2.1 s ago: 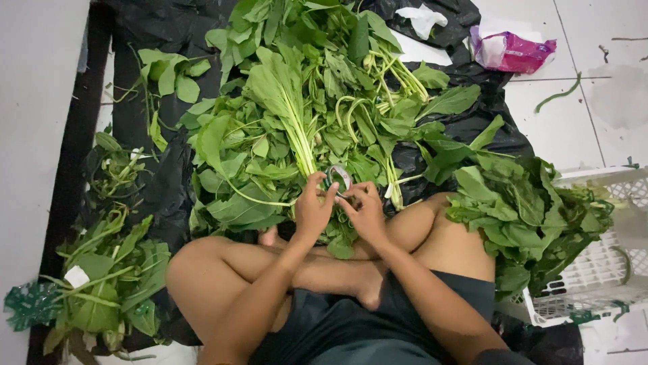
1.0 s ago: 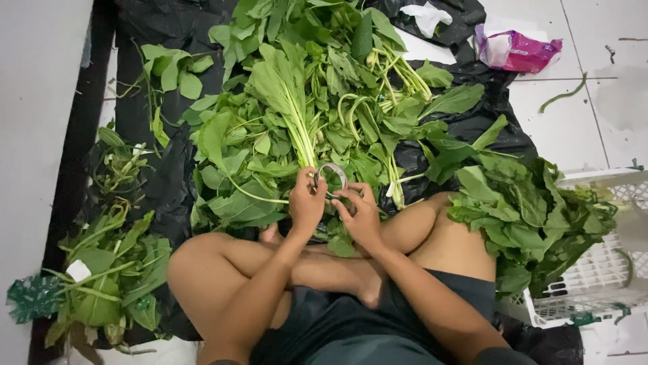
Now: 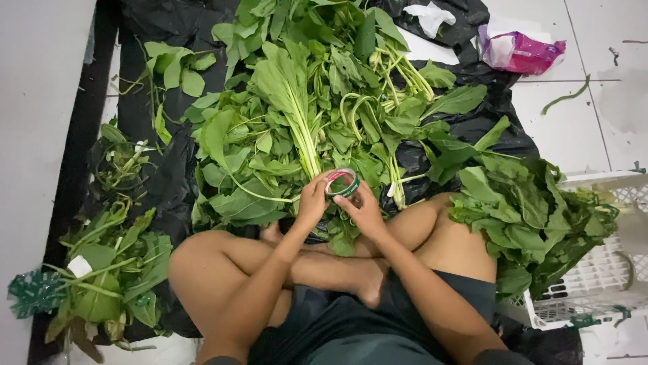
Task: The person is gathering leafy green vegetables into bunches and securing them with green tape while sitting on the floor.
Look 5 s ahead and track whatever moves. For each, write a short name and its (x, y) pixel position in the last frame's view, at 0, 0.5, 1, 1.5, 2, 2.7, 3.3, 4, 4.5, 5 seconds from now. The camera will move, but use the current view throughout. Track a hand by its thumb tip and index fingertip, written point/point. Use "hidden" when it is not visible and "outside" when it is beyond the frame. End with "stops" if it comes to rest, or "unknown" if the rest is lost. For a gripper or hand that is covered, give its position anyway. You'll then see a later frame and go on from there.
green tape roll: (341, 184) (344, 186) (343, 181) (338, 193) (366, 224) (374, 322) (349, 229) (327, 153) stops
left hand: (323, 181)/(333, 172) (323, 173)/(330, 184) (325, 180)/(329, 176) (321, 195)/(326, 183) (369, 253)/(352, 218) outside/(336, 315) (365, 305)/(317, 237) (329, 140)/(327, 149) (317, 133)/(313, 138) (330, 140)/(321, 147)
right hand: (336, 198)/(346, 177) (336, 199)/(355, 171) (341, 195)/(357, 169) (345, 210)/(358, 188) (376, 237)/(391, 210) (423, 326)/(420, 272) (395, 228)/(345, 168) (332, 149)/(334, 156) (338, 152)/(332, 154) (338, 147)/(329, 161)

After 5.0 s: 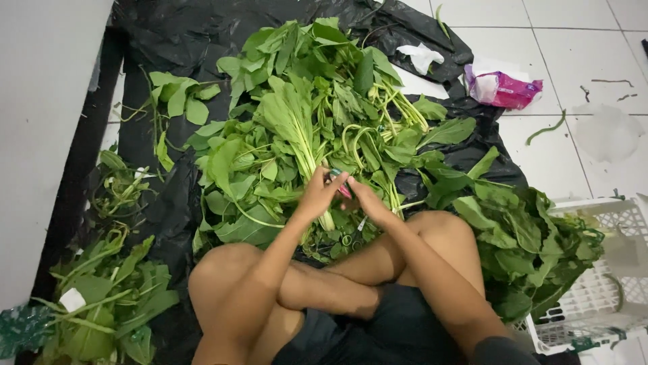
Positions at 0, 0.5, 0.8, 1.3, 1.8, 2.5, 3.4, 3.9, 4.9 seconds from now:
green tape roll: (339, 184) (337, 183) (338, 187) (347, 194) (347, 194) (345, 191) (341, 194) (344, 192) (342, 200)
left hand: (344, 171)/(333, 177) (340, 168)/(328, 176) (337, 169)/(325, 181) (344, 174)/(337, 190) (344, 171)/(337, 189) (344, 170)/(335, 188) (341, 173)/(334, 192) (344, 173)/(335, 188) (343, 179)/(345, 200)
right hand: (350, 177)/(340, 190) (341, 181)/(336, 185) (344, 185)/(349, 179) (344, 191)/(349, 181) (346, 190)/(355, 190) (344, 187)/(350, 178) (342, 188)/(348, 190) (342, 188)/(351, 181) (343, 187)/(357, 208)

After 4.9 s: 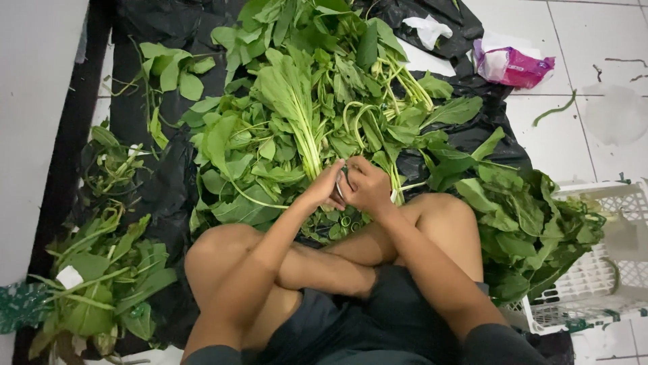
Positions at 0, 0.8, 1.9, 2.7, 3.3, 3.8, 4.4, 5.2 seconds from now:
green tape roll: (343, 181) (338, 179) (334, 180) (329, 149) (329, 152) (331, 153) (343, 153) (350, 158)
left hand: (345, 160)/(346, 182) (335, 158)/(338, 173) (332, 156)/(333, 169) (326, 145)/(315, 144) (339, 158)/(313, 145) (343, 161)/(316, 145) (353, 161)/(323, 147) (356, 164)/(332, 151)
right hand: (345, 169)/(358, 191) (341, 165)/(351, 185) (341, 167)/(337, 164) (350, 156)/(349, 157) (349, 156)/(349, 154) (352, 156)/(351, 158) (366, 155)/(367, 158) (389, 147)/(387, 148)

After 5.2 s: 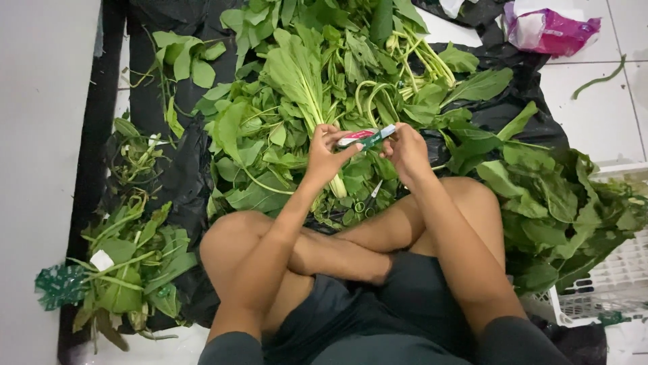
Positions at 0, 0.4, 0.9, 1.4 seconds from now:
green tape roll: (355, 139) (360, 142) (398, 149) (402, 146)
left hand: (361, 146)/(337, 132) (350, 146)/(343, 133) (337, 157)/(321, 180) (351, 174)/(321, 153)
right hand: (398, 126)/(395, 127) (411, 124)/(405, 124) (410, 129)/(408, 137) (410, 132)/(409, 134)

